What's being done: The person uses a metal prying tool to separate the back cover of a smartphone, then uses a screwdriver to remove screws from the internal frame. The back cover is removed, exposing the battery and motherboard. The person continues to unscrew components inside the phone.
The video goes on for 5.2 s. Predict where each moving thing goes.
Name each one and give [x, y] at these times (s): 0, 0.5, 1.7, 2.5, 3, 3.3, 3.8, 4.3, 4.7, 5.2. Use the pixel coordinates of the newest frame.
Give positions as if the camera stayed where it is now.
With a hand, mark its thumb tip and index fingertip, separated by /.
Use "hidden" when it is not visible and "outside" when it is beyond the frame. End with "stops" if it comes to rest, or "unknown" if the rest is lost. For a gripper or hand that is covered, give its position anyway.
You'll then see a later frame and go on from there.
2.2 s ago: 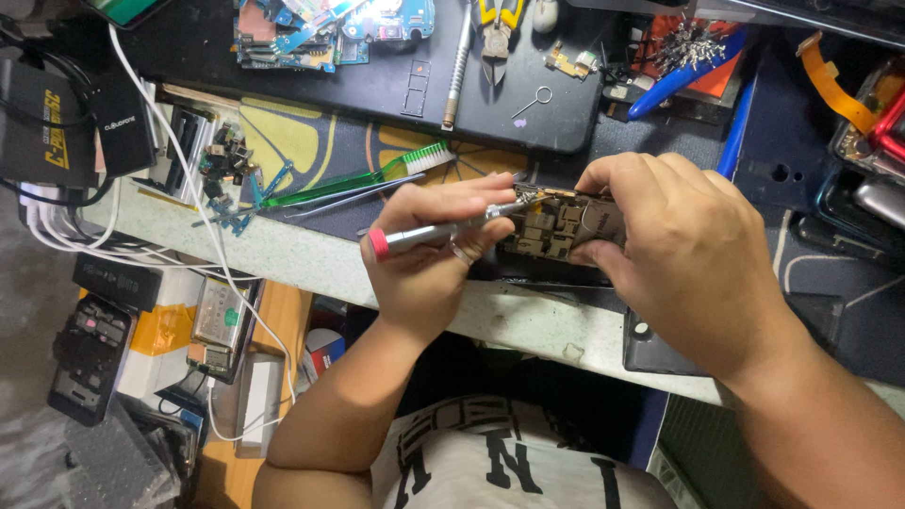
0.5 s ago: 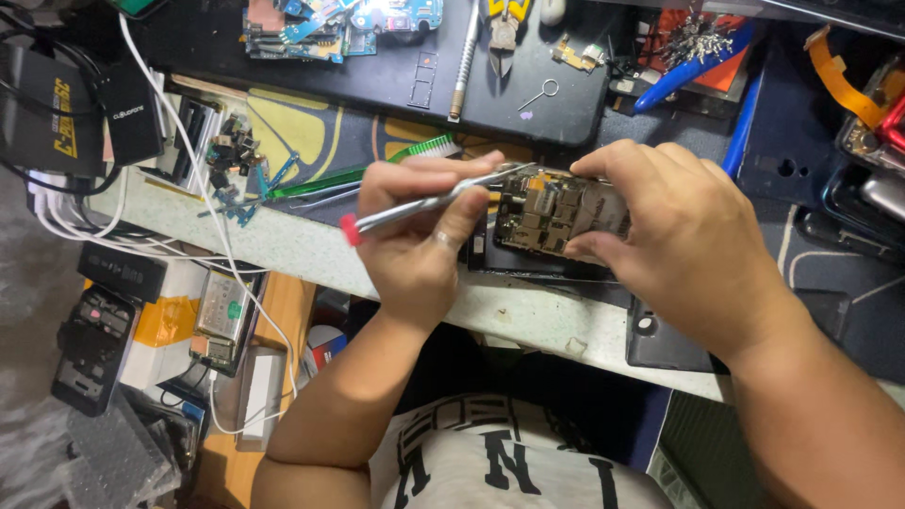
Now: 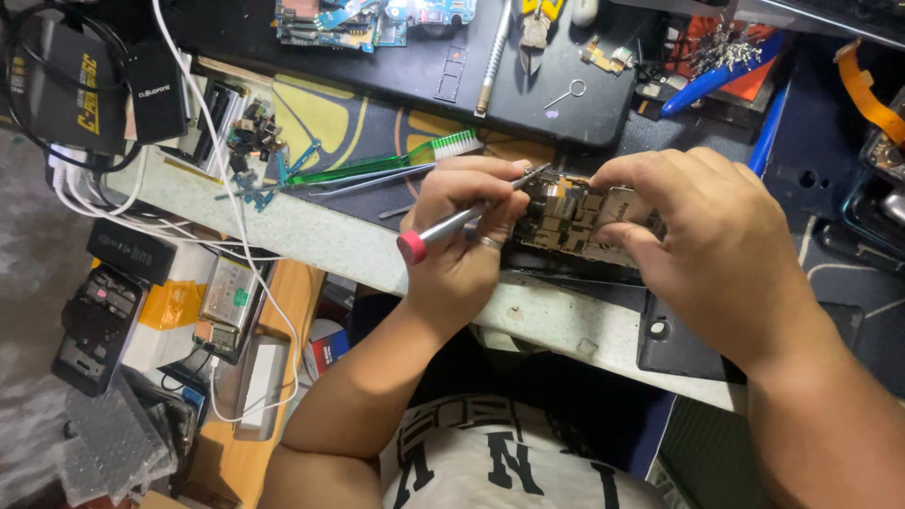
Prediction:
silver screwdriver with red cap: [464, 218] [444, 205] [437, 178] [487, 269] [526, 274] [524, 269] [537, 271] [516, 270] [531, 272] [529, 270]
left hand: [521, 199]/[499, 188] [504, 196]/[477, 185] [491, 180]/[464, 174] [516, 240]/[517, 220] [530, 259]/[547, 218] [534, 256]/[545, 213] [543, 252]/[552, 222] [531, 266]/[541, 225] [536, 259]/[555, 230] [533, 263]/[553, 228]
right hand: [604, 232]/[602, 177] [599, 227]/[603, 177] [607, 229]/[612, 192] [604, 225]/[615, 177] [604, 226]/[615, 179] [605, 231]/[619, 180] stops

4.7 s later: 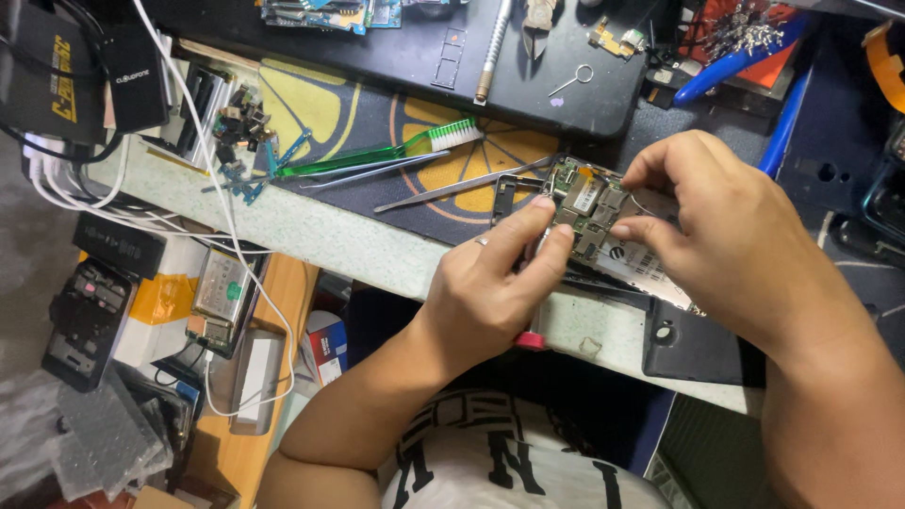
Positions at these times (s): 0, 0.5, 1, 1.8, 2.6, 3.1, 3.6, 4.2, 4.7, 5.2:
silver screwdriver with red cap: [539, 267] [537, 266] [508, 254] [518, 259] [517, 261] [501, 273] [507, 283] [503, 274] [487, 282] [499, 275]
opened smartphone with exposed motherboard: [625, 233] [627, 234] [625, 234] [626, 239] [613, 237] [603, 247] stops
left hand: [544, 254]/[565, 224] [541, 258]/[563, 222] [520, 251]/[539, 220] [529, 251]/[536, 239] [523, 258]/[532, 243] [514, 264]/[524, 247] [517, 272]/[526, 258] [516, 259]/[522, 228] [517, 261]/[515, 243] [516, 257]/[522, 236]
right hand: [619, 225]/[644, 177] [621, 226]/[637, 175] [619, 232]/[642, 180] [618, 236]/[642, 186] [579, 278]/[626, 188] [586, 293]/[617, 193] [601, 293]/[605, 204] [593, 291]/[615, 206] [595, 292]/[615, 207] [593, 298]/[611, 214]

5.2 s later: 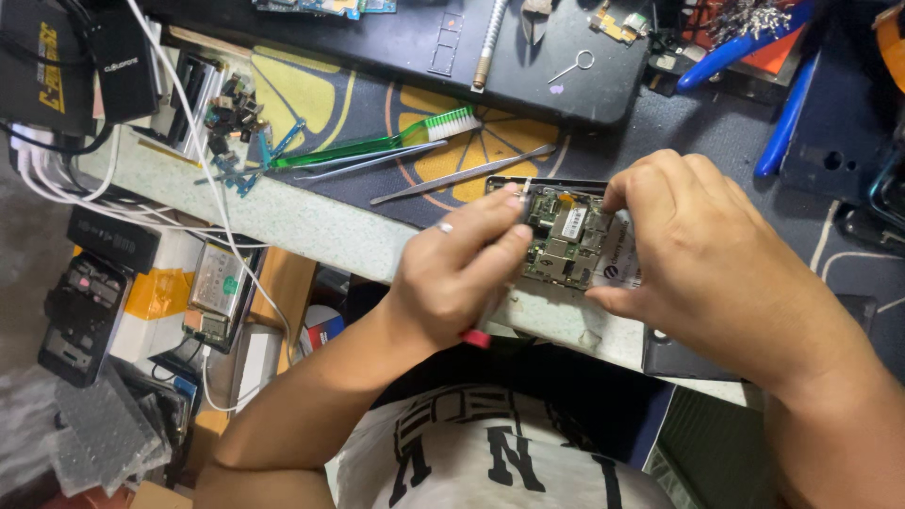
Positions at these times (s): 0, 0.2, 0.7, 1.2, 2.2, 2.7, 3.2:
silver screwdriver with red cap: [501, 269] [480, 273] [448, 263] [434, 245] [466, 222] [470, 203] [475, 188]
opened smartphone with exposed motherboard: [605, 245] [604, 239] [604, 235] [604, 234] [628, 217] stops
left hand: [517, 250]/[523, 228] [514, 243]/[505, 231] [496, 230]/[473, 217] [487, 232]/[469, 207] [520, 240]/[434, 160] [523, 219]/[440, 174] [528, 212]/[453, 148]
right hand: [596, 291]/[615, 204] [598, 282]/[616, 192] [596, 283]/[615, 194] [594, 282]/[626, 188] [608, 240]/[654, 166] stops

